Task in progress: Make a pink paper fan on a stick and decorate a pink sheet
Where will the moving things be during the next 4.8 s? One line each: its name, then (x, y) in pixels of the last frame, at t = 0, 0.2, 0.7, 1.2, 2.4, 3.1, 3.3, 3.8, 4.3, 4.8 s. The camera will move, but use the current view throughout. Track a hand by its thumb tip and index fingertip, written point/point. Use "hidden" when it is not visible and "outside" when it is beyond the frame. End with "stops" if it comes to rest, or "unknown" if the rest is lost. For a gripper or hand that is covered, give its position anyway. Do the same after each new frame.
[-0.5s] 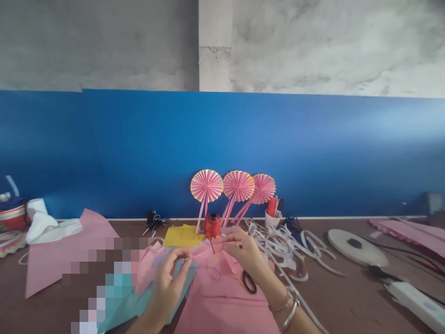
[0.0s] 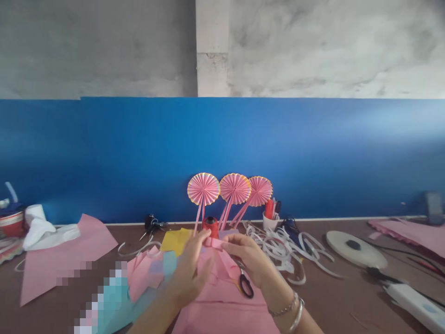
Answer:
pleated pink paper fan with gold edge: (213, 243) (207, 249) (206, 250) (187, 241) (185, 244) (184, 244) (186, 250) (176, 235) (185, 241) (201, 251)
short white strip of double-sided tape: hidden hidden hidden hidden (211, 240) (212, 240) (213, 242) (204, 232) (208, 239) (211, 246)
left hand: (208, 256)/(211, 230) (213, 245)/(215, 232) (203, 241)/(207, 255) (199, 232)/(196, 243) (200, 238)/(199, 241) (198, 236)/(197, 241) (200, 242)/(200, 247) (191, 228)/(189, 235) (192, 226)/(196, 228) (198, 233)/(211, 240)
right hand: (221, 244)/(223, 248) (211, 250)/(216, 253) (202, 264)/(213, 252) (277, 253)/(269, 249) (219, 249)/(217, 251) (225, 243)/(228, 249) (226, 243)/(230, 251) (251, 237)/(246, 233) (229, 245)/(231, 251) (211, 246)/(215, 254)

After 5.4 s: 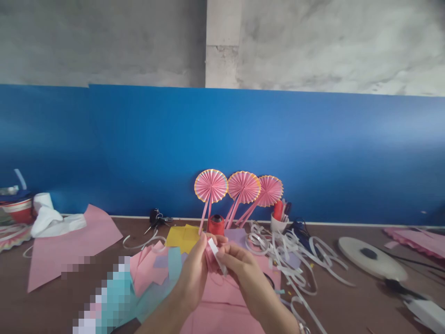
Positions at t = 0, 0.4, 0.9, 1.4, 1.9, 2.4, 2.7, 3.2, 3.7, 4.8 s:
pleated pink paper fan with gold edge: (211, 256) (212, 257) (211, 258) (212, 259) (213, 260) (212, 260) (209, 259) (207, 257) (212, 254) (226, 256)
left hand: (204, 232)/(218, 242) (205, 232)/(217, 245) (205, 234)/(216, 249) (213, 240)/(222, 251) (211, 237)/(215, 251) (207, 234)/(212, 246) (202, 231)/(208, 242) (195, 229)/(200, 242) (205, 231)/(216, 232) (214, 237)/(231, 244)
right hand: (217, 254)/(223, 267) (217, 253)/(222, 267) (217, 256)/(222, 268) (217, 255)/(222, 267) (214, 255)/(218, 269) (214, 260)/(218, 257) (212, 262)/(217, 257) (210, 272)/(214, 264) (216, 255)/(210, 246) (235, 257)/(237, 260)

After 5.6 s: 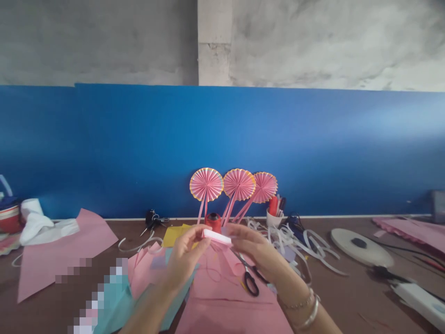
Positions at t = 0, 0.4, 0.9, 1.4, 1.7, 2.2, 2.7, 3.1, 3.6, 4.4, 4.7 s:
pleated pink paper fan with gold edge: (217, 240) (216, 248) (217, 250) (218, 250) (218, 250) (218, 251) (218, 252) (218, 252) (216, 244) (200, 241) (198, 242)
short white strip of double-sided tape: (217, 237) hidden hidden hidden hidden hidden hidden hidden (227, 241) (260, 235) hidden
left hand: (210, 237)/(211, 230) (218, 252)/(224, 244) (223, 255)/(230, 247) (223, 255)/(229, 246) (223, 255)/(229, 250) (222, 257)/(226, 256) (220, 257)/(223, 260) (219, 256)/(221, 263) (219, 242)/(221, 236) (194, 229)/(199, 219) (195, 228)/(200, 220)
right hand: (233, 239)/(227, 228) (222, 247)/(219, 252) (221, 248)/(221, 254) (220, 248)/(219, 254) (222, 247)/(219, 256) (224, 250)/(222, 261) (227, 253)/(222, 263) (229, 257)/(226, 266) (231, 239)/(231, 247) (267, 240)/(263, 244) (271, 238)/(262, 237)

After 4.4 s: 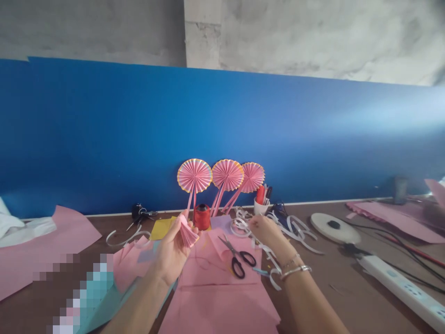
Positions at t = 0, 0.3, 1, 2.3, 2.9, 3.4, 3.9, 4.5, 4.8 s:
pleated pink paper fan with gold edge: (187, 232) (186, 233) (182, 232) (182, 230) (183, 236) (189, 241) stops
pink paper stick: (217, 285) (217, 285) (212, 286) (224, 242) (228, 249) (222, 255) (213, 280) stops
left hand: (181, 221)/(186, 211) (182, 220)/(187, 212) (179, 218)/(184, 212) (195, 224)/(191, 221) (195, 230)/(190, 237) (191, 222)/(198, 232) (185, 220)/(200, 221) (187, 224)/(201, 225) (194, 226)/(201, 232)
right hand: (254, 227)/(250, 231) (257, 225)/(249, 225) (219, 278)/(214, 280) (220, 240)/(213, 238) (212, 238)/(204, 240) (205, 235)/(207, 242) (199, 244)/(200, 249) (197, 245)/(200, 250) (195, 242)/(200, 252)

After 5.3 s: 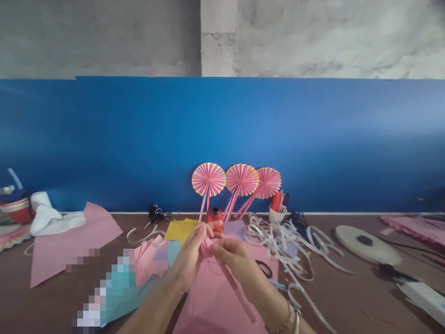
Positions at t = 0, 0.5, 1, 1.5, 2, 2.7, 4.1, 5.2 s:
pleated pink paper fan with gold edge: (207, 247) (206, 247) (205, 249) (205, 250) (201, 240) (211, 235) (199, 235) (188, 237)
pink paper stick: (230, 278) (231, 288) (229, 289) (229, 291) (228, 269) (238, 272) (220, 284) (154, 251)
small pink paper sheet: hidden hidden hidden hidden hidden hidden (238, 254) (237, 242)
left hand: (206, 224)/(210, 237) (206, 225)/(209, 239) (205, 225)/(207, 241) (203, 224)/(205, 241) (195, 219)/(203, 222) (221, 238)/(220, 237) (201, 220)/(200, 223) (192, 236)/(194, 236)
right hand: (211, 244)/(216, 257) (209, 246)/(222, 264) (208, 251)/(217, 264) (207, 252)/(221, 268) (213, 260)/(214, 247) (219, 243)/(220, 244) (232, 248)/(231, 254) (241, 241)/(236, 240)

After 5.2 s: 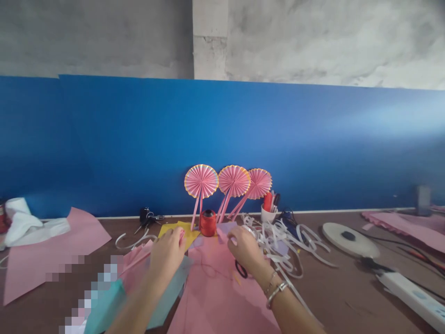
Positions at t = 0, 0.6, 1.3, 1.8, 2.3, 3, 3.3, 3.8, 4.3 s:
pleated pink paper fan with gold edge: (180, 240) (169, 258) stops
small pink paper sheet: (230, 243) (220, 250) (215, 272) (215, 274) (214, 276) (217, 277) stops
left hand: (185, 240)/(186, 239) (209, 252)/(212, 240) (192, 287)/(196, 296) (196, 298)/(205, 302) (193, 302)/(192, 311) (187, 299)/(189, 308) (186, 297)/(188, 307) (185, 296)/(187, 305) (186, 303)/(201, 298)
right hand: (234, 241)/(229, 241) (237, 235)/(235, 237) (251, 286)/(234, 269) (243, 299)/(230, 289) (240, 295)/(238, 303) (251, 293)/(253, 302) (251, 291)/(253, 301) (251, 292)/(253, 300) (247, 293)/(243, 291)

